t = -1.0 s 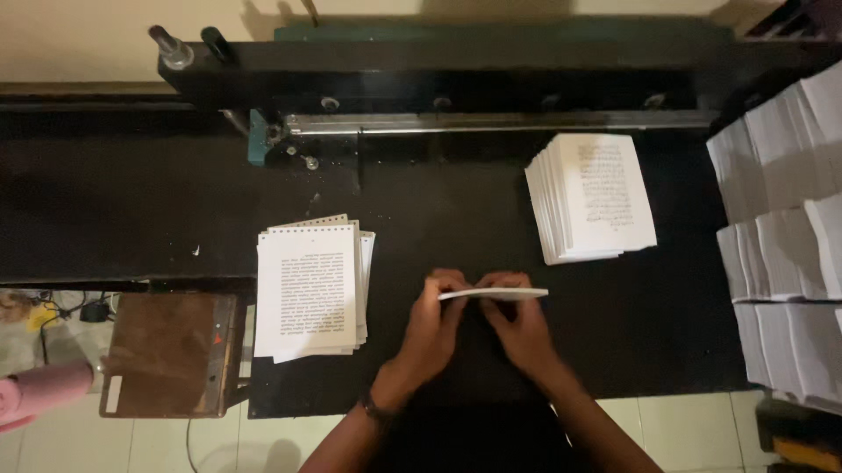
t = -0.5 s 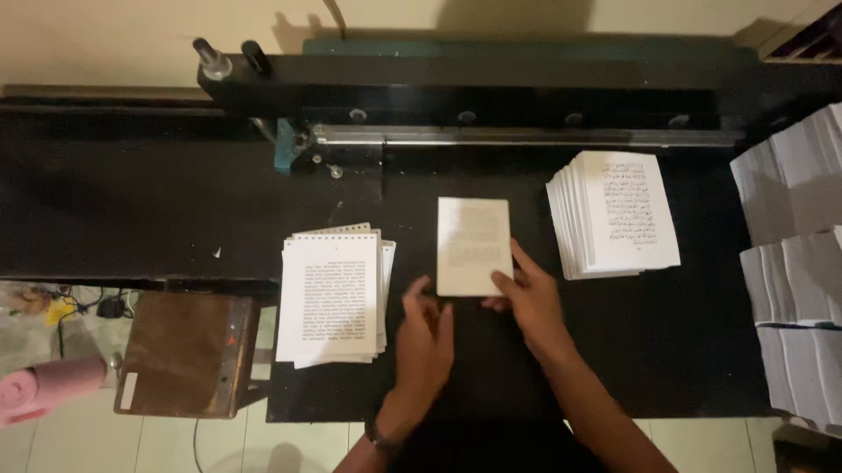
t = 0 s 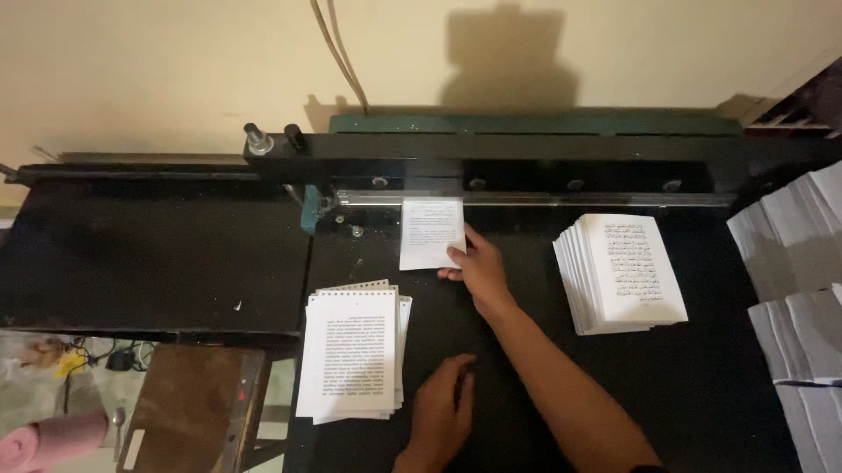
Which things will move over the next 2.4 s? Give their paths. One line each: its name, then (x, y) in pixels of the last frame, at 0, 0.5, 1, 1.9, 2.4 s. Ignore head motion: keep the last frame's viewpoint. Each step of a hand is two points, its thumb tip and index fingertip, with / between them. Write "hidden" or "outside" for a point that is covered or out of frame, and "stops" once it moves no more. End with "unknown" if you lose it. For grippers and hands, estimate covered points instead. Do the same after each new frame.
bundle of printed pages: (432, 234) (431, 235) (446, 251) (357, 344) (356, 355)
left hand: (468, 378)/(476, 358) (478, 388)/(482, 370) (468, 359)/(476, 342) (338, 351)/(331, 331) (474, 378)/(486, 360)
right hand: (449, 250)/(458, 223) (448, 249)/(456, 223) (462, 272)/(464, 258) (661, 286)/(675, 283) (670, 290)/(686, 285)

